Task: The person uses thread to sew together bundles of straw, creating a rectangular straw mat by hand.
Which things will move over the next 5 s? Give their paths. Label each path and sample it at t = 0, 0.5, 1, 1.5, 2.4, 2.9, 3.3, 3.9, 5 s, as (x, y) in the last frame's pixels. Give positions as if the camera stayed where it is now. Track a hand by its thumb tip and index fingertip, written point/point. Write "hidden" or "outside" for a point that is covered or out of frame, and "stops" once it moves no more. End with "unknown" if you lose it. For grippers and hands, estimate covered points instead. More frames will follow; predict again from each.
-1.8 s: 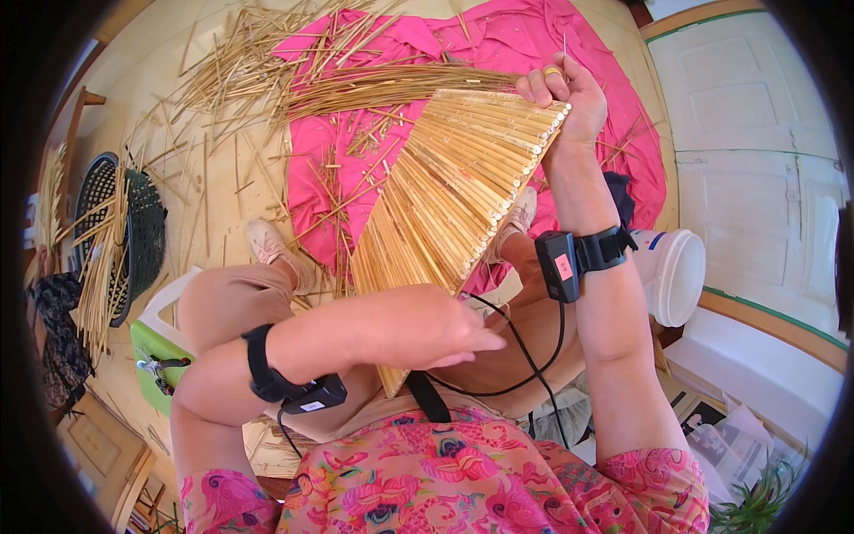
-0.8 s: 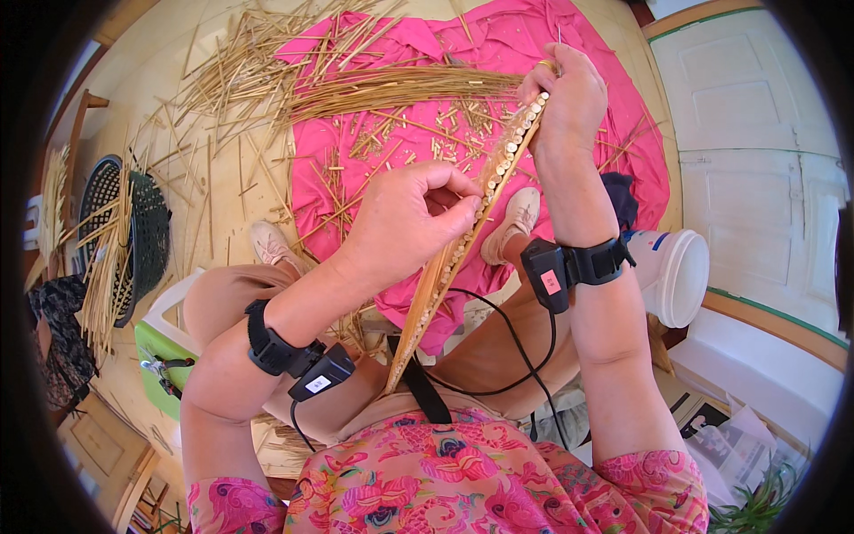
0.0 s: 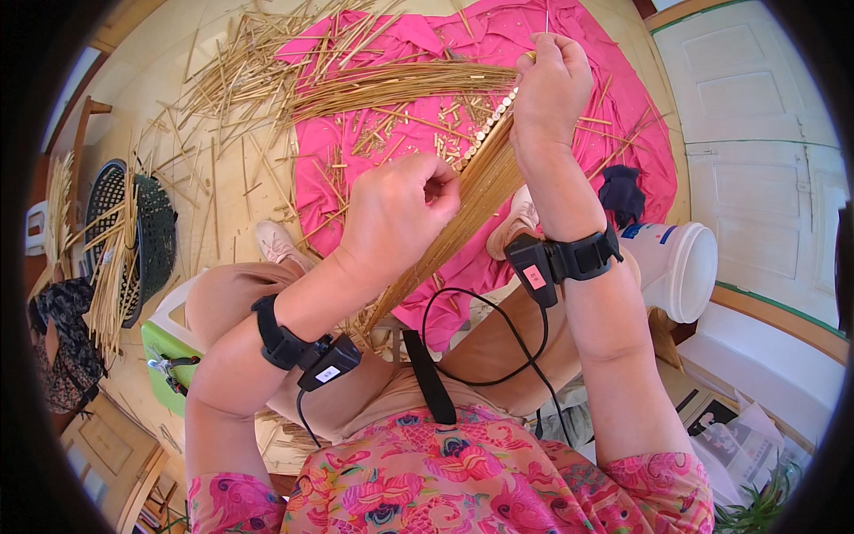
rectangular straw mat: (470, 204) (465, 211) (464, 215) (498, 197) (420, 151) (431, 160) (433, 185) (432, 174) (399, 143)
metal sewing needle: (547, 24) (552, 28) (553, 30) (592, 49) hidden hidden hidden hidden hidden
left hand: (446, 186)/(441, 179) (443, 181)/(442, 182) (453, 189)/(451, 179) (479, 230)/(467, 184) (433, 231)/(470, 178) (442, 238)/(476, 181) (449, 249)/(473, 189) (448, 237)/(469, 176) (373, 124)/(361, 94)
right hand: (543, 37)/(532, 37) (545, 40)/(536, 43) (548, 42)/(538, 43) (588, 64)/(577, 60) (651, 157)/(640, 143) (621, 155)/(608, 146) (601, 148)/(589, 142) (590, 143)/(579, 137) (445, 187)/(437, 185)

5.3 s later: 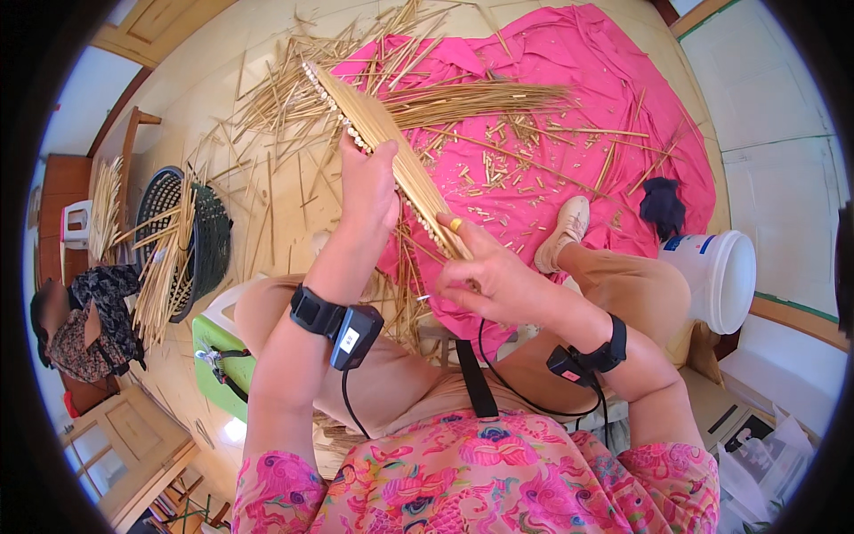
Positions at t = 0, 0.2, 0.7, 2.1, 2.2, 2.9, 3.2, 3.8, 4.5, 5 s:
rectangular straw mat: (404, 167) (406, 183) (438, 195) (452, 226) (451, 225) (459, 215) (458, 218) stops
metal sewing needle: (427, 296) (446, 268) hidden (461, 205) (464, 214) (456, 215) (462, 211) (465, 218) (465, 223) (467, 210)
left hand: (395, 143)/(374, 117) (397, 151)/(362, 131) (324, 118)/(273, 96) (411, 204)/(405, 197) (410, 208)/(406, 204) (415, 220)/(412, 201) stops
right hand: (451, 291)/(447, 283) (467, 283)/(462, 275) (559, 239)/(553, 231) (477, 220)/(476, 222) (471, 225)/(471, 221) (470, 235)/(475, 236) (476, 232)/(479, 233) (479, 232)/(484, 233) stops

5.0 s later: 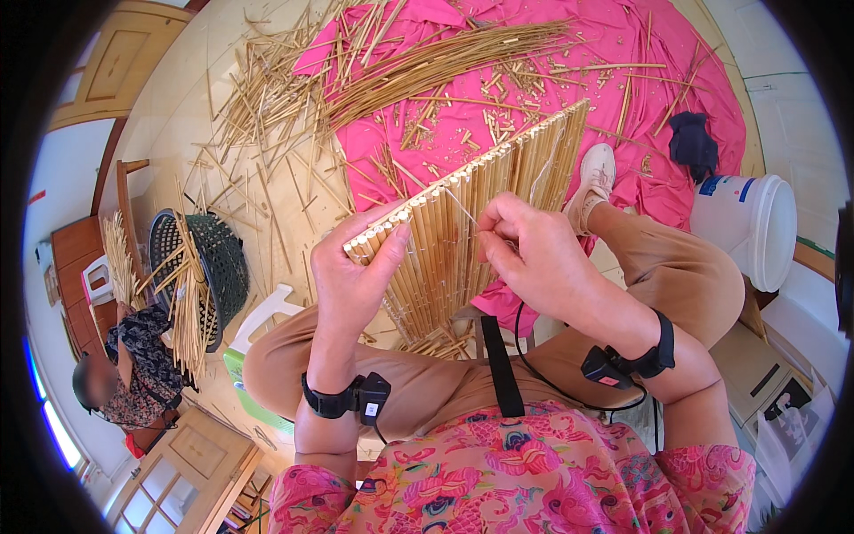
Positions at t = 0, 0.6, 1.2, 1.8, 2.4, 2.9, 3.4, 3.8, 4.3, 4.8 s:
rectangular straw mat: (454, 227) (452, 225) (453, 224) (453, 225) (454, 224) (461, 223) (467, 224) (514, 231) (536, 293) (554, 325)
metal sewing needle: (462, 208) (459, 217) (460, 212) (461, 214) (464, 214) (469, 219) (473, 219) (517, 250) hidden hidden
left hand: (402, 231)/(396, 207) (401, 229)/(393, 203) (402, 228)/(394, 203) (402, 227)/(394, 201) (406, 230)/(397, 206) (414, 242)/(406, 214) (423, 248)/(413, 221) (477, 291)/(475, 254) (526, 367)/(538, 339) (548, 418)/(574, 397)
right hand: (487, 238)/(488, 231) (486, 243)/(481, 237) (490, 240)/(486, 237) (491, 241)/(488, 234) (489, 240)/(488, 239) (494, 238)/(495, 234) (494, 236)/(498, 233) (531, 266)/(528, 257) (580, 340)/(586, 338) (601, 387)/(598, 381)

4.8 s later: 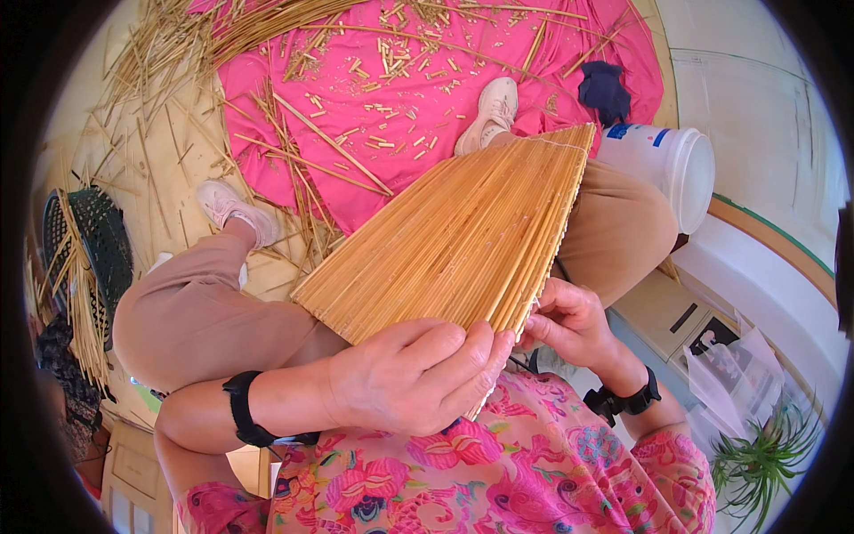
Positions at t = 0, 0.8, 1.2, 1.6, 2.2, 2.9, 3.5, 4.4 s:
rectangular straw mat: (460, 247) (460, 187) (420, 162) (403, 145) (408, 151) (394, 139) (437, 157) (482, 141)
metal sewing needle: hidden (457, 243) (396, 216) (336, 192) (341, 183) (336, 177) (347, 161) (331, 154)
white thread: hidden (522, 183) (466, 172) (448, 150) (448, 156) (453, 135) (462, 127) (477, 116)
left hand: (468, 365)/(498, 336) (377, 285)/(405, 229) (314, 230)/(314, 193) (303, 207)/(296, 179) (304, 198)/(297, 175) (298, 180)/(287, 165) (332, 228)/(329, 201) (330, 237)/(325, 213)
right hand: (524, 323)/(519, 316) (468, 267)/(474, 264) (380, 249)/(385, 238) (342, 207)/(341, 208) (355, 205)/(360, 201) (354, 201)/(364, 201) (385, 212)/(414, 212) (348, 155)/(359, 155)

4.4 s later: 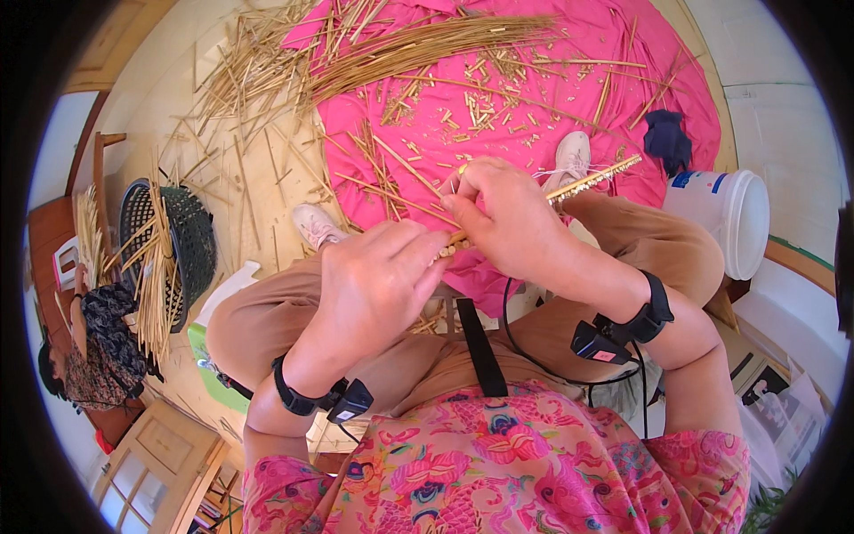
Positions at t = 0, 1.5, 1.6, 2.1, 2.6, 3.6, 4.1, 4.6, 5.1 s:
rectangular straw mat: (558, 195) (500, 213) (503, 211) (505, 203) (496, 196) (457, 198) (454, 189) (447, 182) (441, 170)
white thread: (554, 174) (546, 114) (562, 111) (577, 117) (587, 124) hidden hidden (413, 164) (419, 160)
left hand: (436, 262)/(436, 243) (405, 221)/(403, 199) (403, 218)/(403, 197) (394, 212)/(394, 192) (384, 198)/(384, 179) (401, 189)/(375, 158) (405, 162)/(389, 159) (408, 170)/(411, 171) (420, 185)/(429, 186)
right hand: (455, 200)/(462, 200) (650, 45)/(652, 47) (668, 52)/(668, 54) (696, 84)/(694, 85) (722, 105)/(725, 107) (460, 179)/(461, 170) (461, 168)/(469, 161) (459, 167)/(465, 161) (457, 160)/(463, 153)

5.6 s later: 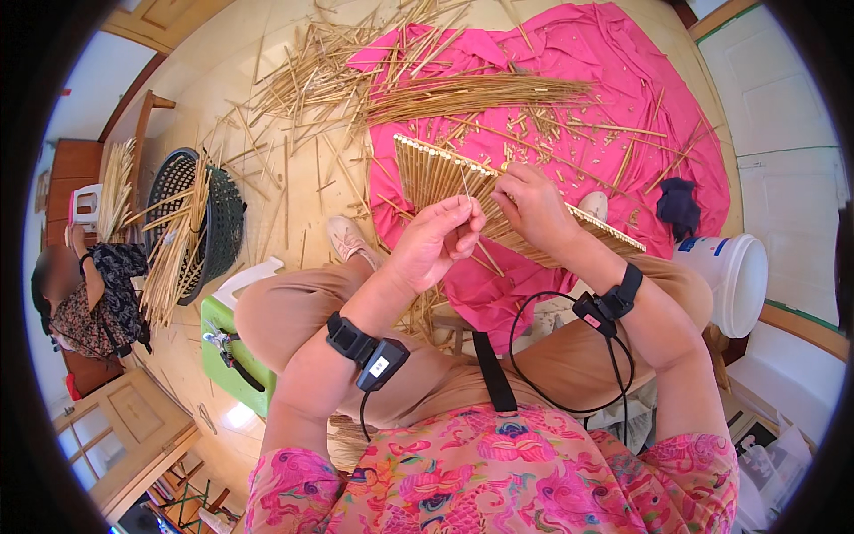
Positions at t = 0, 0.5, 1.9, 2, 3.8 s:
white thread: (467, 184) (450, 148) hidden hidden (435, 180)
left hand: (470, 204)/(475, 214) (445, 159)/(443, 147) (429, 193)/(422, 195) (430, 194)/(422, 195) (409, 212)/(406, 205)
right hand: (499, 196)/(505, 191) (491, 200)/(496, 195) (488, 195)/(493, 190) (489, 194)/(493, 190) (502, 176)/(508, 174)

